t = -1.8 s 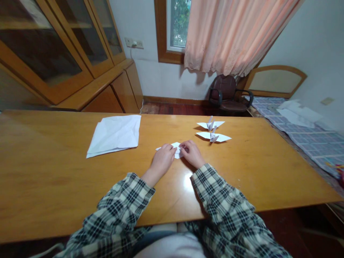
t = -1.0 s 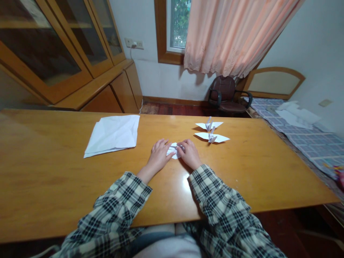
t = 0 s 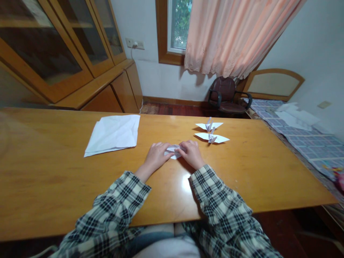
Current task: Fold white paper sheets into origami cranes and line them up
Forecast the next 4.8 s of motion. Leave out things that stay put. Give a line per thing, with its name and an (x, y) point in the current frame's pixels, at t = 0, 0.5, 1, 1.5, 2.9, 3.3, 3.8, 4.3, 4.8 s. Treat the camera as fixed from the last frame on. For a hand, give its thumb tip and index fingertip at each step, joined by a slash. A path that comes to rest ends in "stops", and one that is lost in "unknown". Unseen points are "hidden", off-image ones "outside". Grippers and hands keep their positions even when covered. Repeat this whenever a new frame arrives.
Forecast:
left hand: (173, 152)/(170, 149) (163, 148)/(169, 146) (167, 150)/(171, 148) (170, 149)/(176, 147) (175, 156)/(172, 154) (174, 154)/(172, 154) (173, 151)/(172, 152) stops
right hand: (177, 148)/(179, 149) (179, 149)/(176, 150) (179, 150)/(176, 150) (182, 150)/(178, 150) (178, 156)/(177, 155) (178, 153)/(179, 155) (179, 150)/(181, 152) stops

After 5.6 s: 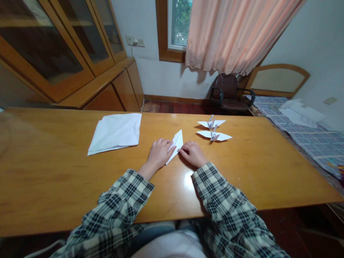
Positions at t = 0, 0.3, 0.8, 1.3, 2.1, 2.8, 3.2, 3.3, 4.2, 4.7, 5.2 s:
left hand: (175, 148)/(175, 144) (173, 150)/(177, 145) (172, 149)/(178, 146) (175, 151)/(181, 148) (177, 150)/(180, 148) (174, 150)/(179, 148) (174, 150)/(180, 148) (175, 150)/(179, 149) (175, 149)/(175, 143) (180, 150)/(177, 142) (178, 144)/(182, 143)
right hand: (179, 150)/(181, 153) (179, 150)/(179, 152) (179, 155)/(177, 151) (177, 157)/(178, 153) (180, 150)/(182, 151) (182, 151)/(184, 151) (185, 152)/(188, 152) (186, 152)/(188, 152) (179, 147)/(181, 147) (178, 145)/(181, 147) (181, 142)/(184, 141)

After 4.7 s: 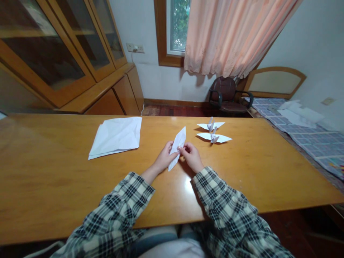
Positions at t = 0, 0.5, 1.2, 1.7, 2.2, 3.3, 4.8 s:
partly folded white origami paper: (177, 148) (179, 147) (178, 146) (178, 145) (181, 144) (178, 142) (184, 142)
left hand: (180, 153)/(177, 145) (178, 147)/(183, 146) (178, 146)/(181, 147) (177, 147)/(180, 148) (179, 148)/(184, 147) (181, 147)/(183, 141) (179, 148)/(178, 149)

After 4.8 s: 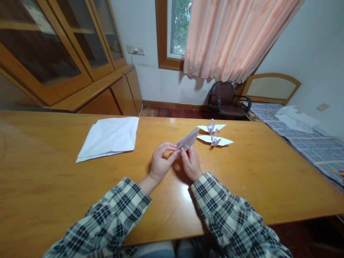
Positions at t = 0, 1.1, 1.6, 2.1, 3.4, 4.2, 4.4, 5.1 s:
partly folded white origami paper: (184, 144) (183, 145) (181, 145) (180, 146) (176, 147) (180, 156) (181, 158) (183, 160)
left hand: (178, 151)/(176, 151) (176, 150)/(177, 150) (176, 148)/(174, 146) (177, 148)/(179, 151) (175, 146)/(175, 150) (183, 156)/(180, 157) (184, 157)/(181, 159) (186, 160)/(181, 162)
right hand: (182, 149)/(179, 148) (181, 151)/(177, 148) (179, 150)/(176, 148) (180, 150)/(177, 148) (178, 148)/(178, 157) (182, 147)/(181, 152) (182, 146)/(183, 152) (194, 140)/(193, 151)

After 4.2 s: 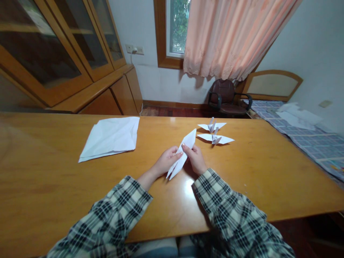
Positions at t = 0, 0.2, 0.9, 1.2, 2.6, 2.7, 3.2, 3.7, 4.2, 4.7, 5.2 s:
partly folded white origami paper: (181, 154) (182, 156) (184, 158) (185, 158) (181, 147) stops
left hand: (184, 154)/(181, 155) (185, 156)/(182, 157) (187, 159)/(182, 161) (187, 160)/(184, 162) (184, 153)/(183, 151) (183, 151)/(182, 151) (178, 147)/(180, 152) (177, 147)/(180, 149) (176, 147)/(179, 149) (179, 148)/(180, 149) (180, 147)/(181, 148)
right hand: (183, 145)/(182, 151) (183, 145)/(184, 151) (195, 138)/(194, 149) (198, 137)/(197, 147) (182, 146)/(182, 142) (182, 146)/(182, 142) (182, 146)/(183, 148) (182, 150)/(177, 149) (183, 151)/(176, 151) (184, 152)/(176, 152) (186, 145)/(184, 142)

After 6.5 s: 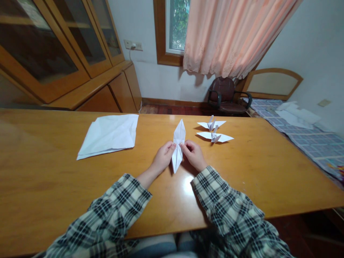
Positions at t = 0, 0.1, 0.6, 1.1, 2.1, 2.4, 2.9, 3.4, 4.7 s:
partly folded white origami paper: (178, 145) (178, 145) (179, 146) (179, 144) (178, 140) (178, 138) (177, 135) (178, 136) (178, 145)
left hand: (177, 144)/(176, 151) (177, 145)/(176, 151) (178, 145)/(178, 150) (180, 147)/(179, 150) (182, 149)/(180, 146) (182, 149)/(179, 145) (183, 150)/(179, 145) (185, 154)/(181, 145) (176, 144)/(176, 150)

